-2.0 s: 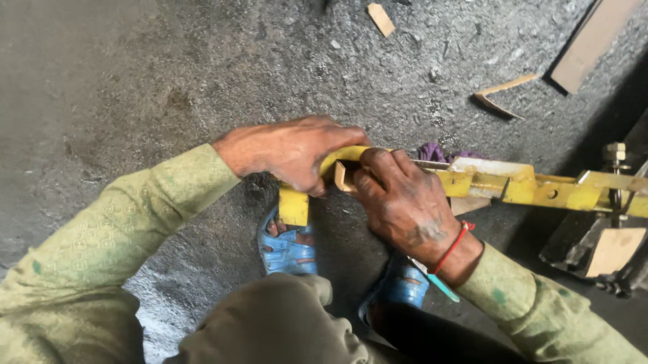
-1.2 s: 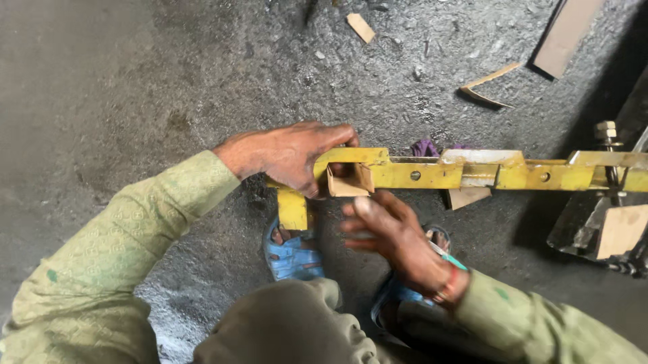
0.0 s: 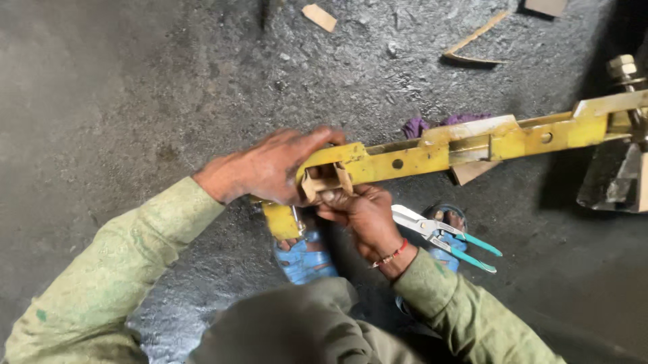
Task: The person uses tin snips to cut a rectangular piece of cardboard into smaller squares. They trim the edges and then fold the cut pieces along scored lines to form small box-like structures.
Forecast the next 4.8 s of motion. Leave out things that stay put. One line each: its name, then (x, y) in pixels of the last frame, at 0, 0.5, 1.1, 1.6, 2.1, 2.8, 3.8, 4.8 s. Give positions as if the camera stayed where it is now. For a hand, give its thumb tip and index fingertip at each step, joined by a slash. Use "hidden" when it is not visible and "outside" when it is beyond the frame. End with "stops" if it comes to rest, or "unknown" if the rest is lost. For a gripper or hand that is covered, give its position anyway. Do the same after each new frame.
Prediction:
slit brown cardboard piece: (327, 184) (324, 185) (331, 177) (340, 171) (330, 189) (321, 183) (286, 266) (284, 217)
left hand: (315, 203)/(347, 142) (335, 188)/(374, 108) (346, 171)/(350, 107) (334, 184)/(355, 118) (304, 199)/(319, 176) (294, 182)/(265, 166) (224, 235)/(250, 210) (241, 190)/(266, 183)
right hand: (332, 197)/(326, 192) (328, 192)/(326, 177) (337, 184)/(326, 183) (346, 169)/(329, 170) (352, 177)/(332, 177) (348, 201)/(371, 159) (338, 281)/(300, 256) (314, 212)/(319, 205)

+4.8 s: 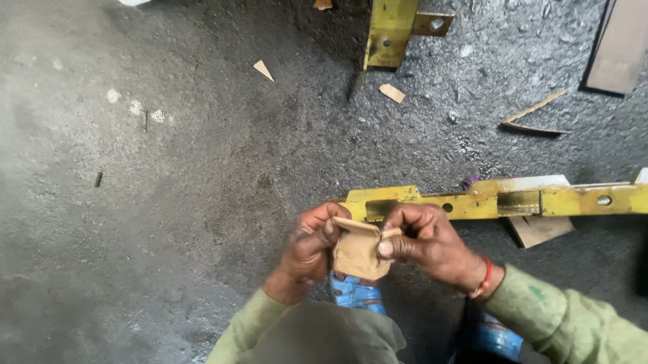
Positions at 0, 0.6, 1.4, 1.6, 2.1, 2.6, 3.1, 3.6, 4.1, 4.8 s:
slit brown cardboard piece: (359, 249) (375, 254) (385, 217) (374, 214) (368, 223) (375, 221) (375, 232) (394, 229) (368, 238) (368, 238)
slit brown cardboard piece: (541, 229) (541, 229) (541, 229) (541, 229) (541, 229) (541, 229) (541, 229) (541, 229) (536, 252) (553, 226)
left hand: (329, 223)/(346, 221) (357, 212)/(373, 220) (381, 251)/(374, 222) (372, 255)/(367, 236) (381, 250)/(362, 218) (372, 242)/(368, 223) (371, 223)/(368, 206) (365, 219)/(368, 202) (367, 188)/(364, 174) (507, 246)/(506, 227)
right hand: (384, 250)/(388, 244) (386, 264)/(375, 251) (381, 240)/(407, 197) (375, 250)/(384, 217) (400, 236)/(387, 212) (400, 253)/(383, 226) (395, 229)/(390, 199) (530, 260)/(533, 231) (529, 257)/(564, 239) (562, 257)/(560, 223)

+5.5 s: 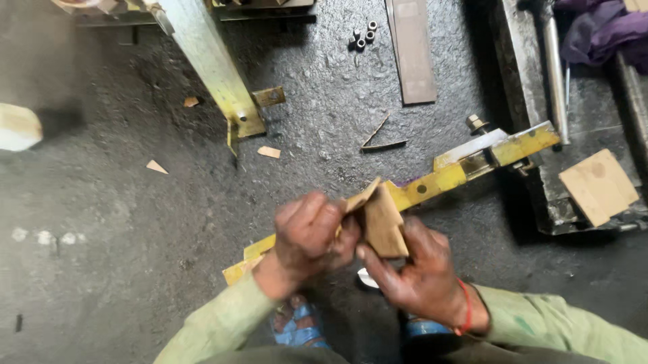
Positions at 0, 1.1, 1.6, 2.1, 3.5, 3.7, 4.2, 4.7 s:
slit brown cardboard piece: (378, 215) (381, 234) (358, 208) (360, 228) (360, 239) (362, 240) (352, 254) (364, 284)
left hand: (345, 217)/(341, 206) (348, 241)/(339, 230) (332, 206)/(335, 203) (340, 221)/(333, 208) (363, 234)/(346, 223) (350, 249)/(350, 233) (343, 264)/(348, 215) (362, 301)/(377, 264)
right hand: (364, 246)/(383, 229) (404, 231)/(398, 192) (377, 231)/(384, 212) (372, 229)/(375, 212) (357, 252)/(357, 235) (360, 251)/(359, 229) (365, 269)/(359, 234) (365, 277)/(374, 268)

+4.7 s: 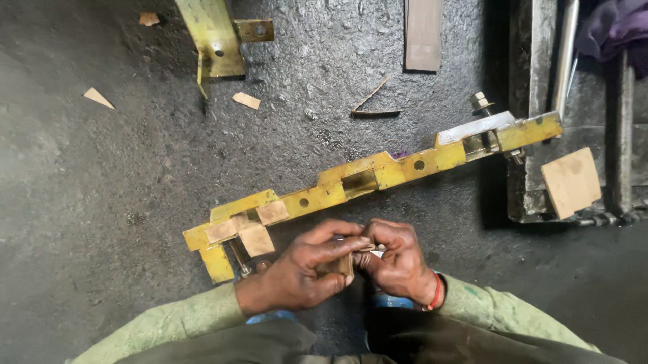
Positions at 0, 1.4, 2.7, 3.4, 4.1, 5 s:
slit brown cardboard piece: (346, 261) (378, 212) (383, 206) (386, 211) (385, 201) (389, 206)
left hand: (348, 280)/(368, 243) (359, 190)/(367, 183) (355, 227)/(370, 180) (357, 230)/(374, 178) (357, 224)/(371, 177) (358, 230)/(377, 172)
right hand: (348, 255)/(359, 245) (394, 228)/(376, 204) (392, 238)/(399, 209) (391, 212)/(385, 196) (383, 210)/(381, 213) (412, 192)/(373, 209)

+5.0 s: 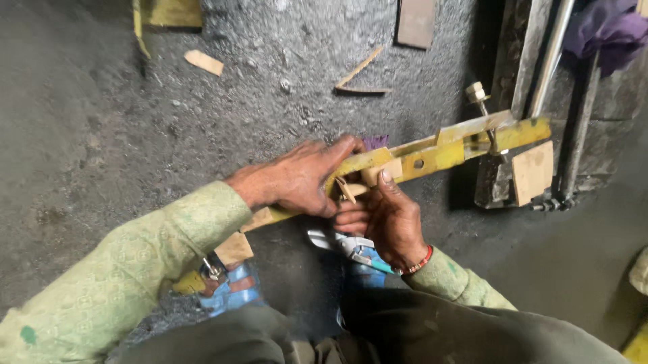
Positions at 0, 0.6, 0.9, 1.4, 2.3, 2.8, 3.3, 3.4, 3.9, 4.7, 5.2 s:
slit brown cardboard piece: (364, 182) (352, 184) (345, 190) (349, 179) (397, 227) (368, 290) (356, 257) (352, 246) (331, 258) (357, 222) (364, 234)
left hand: (334, 207)/(358, 146) (326, 196)/(335, 189) (314, 202)/(329, 190) (333, 180)/(330, 125) (350, 247)/(343, 215) (334, 277)/(341, 254) (318, 244)/(334, 227) (321, 237)/(330, 224) (336, 244)/(336, 231) (343, 245)/(358, 207) (338, 252)/(348, 212)
right hand: (390, 170)/(346, 184) (386, 170)/(344, 189) (384, 178)/(342, 194) (366, 202)/(378, 203) (438, 198)/(424, 180) (415, 288)/(370, 268) (382, 247)/(372, 237) (383, 246)/(364, 237) (340, 262)/(349, 250) (353, 248)/(374, 207) (357, 254)/(382, 225)

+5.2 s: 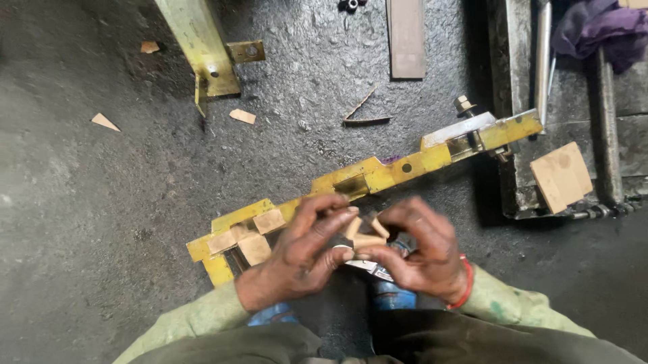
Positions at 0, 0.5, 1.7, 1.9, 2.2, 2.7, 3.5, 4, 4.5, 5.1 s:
slit brown cardboard piece: (366, 234) (351, 206) (360, 205) (365, 208) (355, 210) (344, 197) (364, 213) stops
slit brown cardboard piece: (561, 176) (561, 176) (561, 176) (561, 176) (561, 176) (561, 176) (516, 198) (444, 204) (437, 187) (417, 198)
left hand: (348, 254)/(347, 215) (348, 231)/(351, 218) (354, 232)/(340, 193) (349, 213)/(340, 189) (332, 201)/(331, 174) (324, 188)/(321, 184) (406, 182)/(390, 143) (423, 184)/(420, 173) (416, 164)/(404, 158) (401, 174)/(418, 164)
right hand: (361, 252)/(378, 224) (368, 224)/(375, 213) (385, 208)/(378, 200) (377, 190)/(371, 186) (362, 192)/(362, 145) (471, 172)/(494, 160) (532, 203)/(531, 177) (456, 206)/(455, 185) (436, 205)/(450, 174) (428, 199)/(424, 182)

